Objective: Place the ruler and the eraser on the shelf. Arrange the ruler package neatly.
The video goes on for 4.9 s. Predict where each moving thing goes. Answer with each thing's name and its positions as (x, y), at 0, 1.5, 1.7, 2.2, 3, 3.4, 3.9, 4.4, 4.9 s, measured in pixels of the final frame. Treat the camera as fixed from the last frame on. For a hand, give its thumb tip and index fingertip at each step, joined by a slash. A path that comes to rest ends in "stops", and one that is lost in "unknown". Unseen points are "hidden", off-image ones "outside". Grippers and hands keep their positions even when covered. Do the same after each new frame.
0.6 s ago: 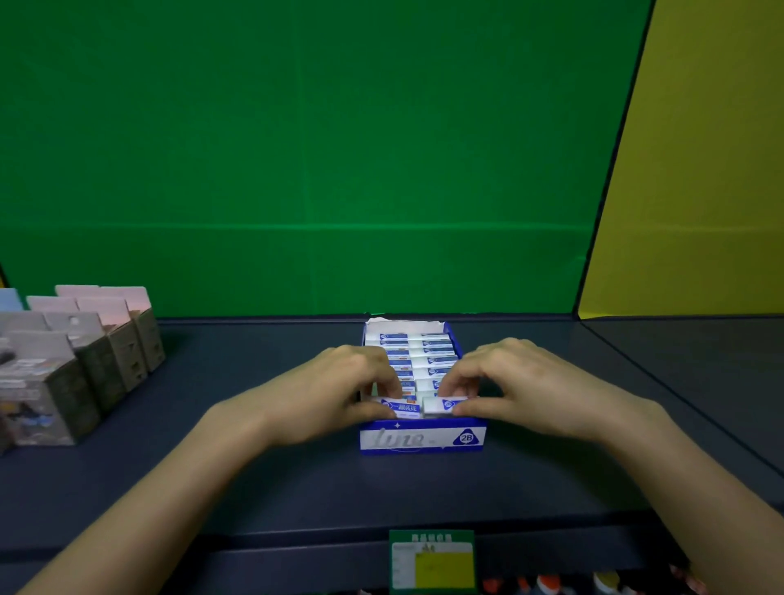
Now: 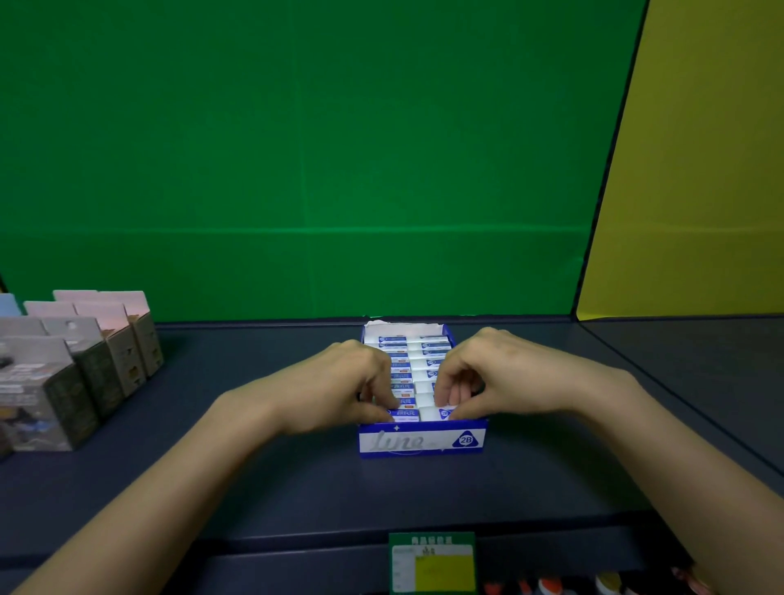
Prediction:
blue and white eraser display box: (416, 393) (416, 393) (416, 393) (398, 390) (282, 428) hidden hidden hidden hidden
left hand: (398, 414)/(400, 407) (397, 385)/(399, 382) (371, 363)/(363, 340) (362, 377)/(374, 370) outside unknown
right hand: (449, 414)/(438, 405) (437, 406)/(434, 396) (463, 354)/(471, 333) (425, 370)/(421, 358) outside outside outside outside outside

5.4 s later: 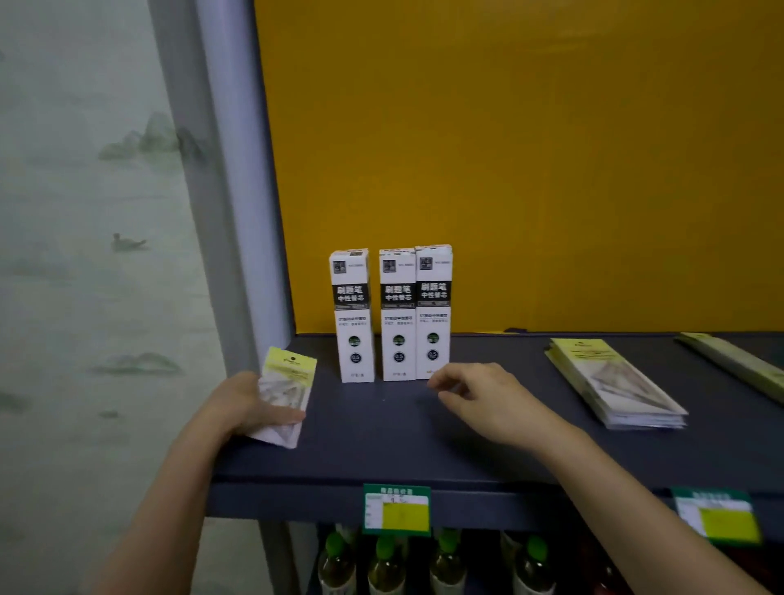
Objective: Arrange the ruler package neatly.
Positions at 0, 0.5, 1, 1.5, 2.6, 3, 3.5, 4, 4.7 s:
triangle ruler package with yellow header: (282, 395) (542, 367) (623, 367) (609, 376) (611, 373) (620, 374) (614, 369) stops
left hand: (301, 414)/(277, 405) (537, 369)/(545, 363) (615, 362)/(600, 377) (618, 338)/(566, 354) (605, 336)/(596, 343) (608, 345)/(608, 354) (600, 332)/(582, 324) (354, 336)/(314, 308) (349, 364)/(354, 333)
right hand: (436, 388)/(422, 385) (655, 381)/(633, 380) (680, 378)/(658, 370) (654, 339)/(612, 362) (672, 337)/(637, 355) (658, 348)/(617, 362) (644, 332)/(628, 314) (458, 335)/(471, 297) (413, 351)/(416, 326)

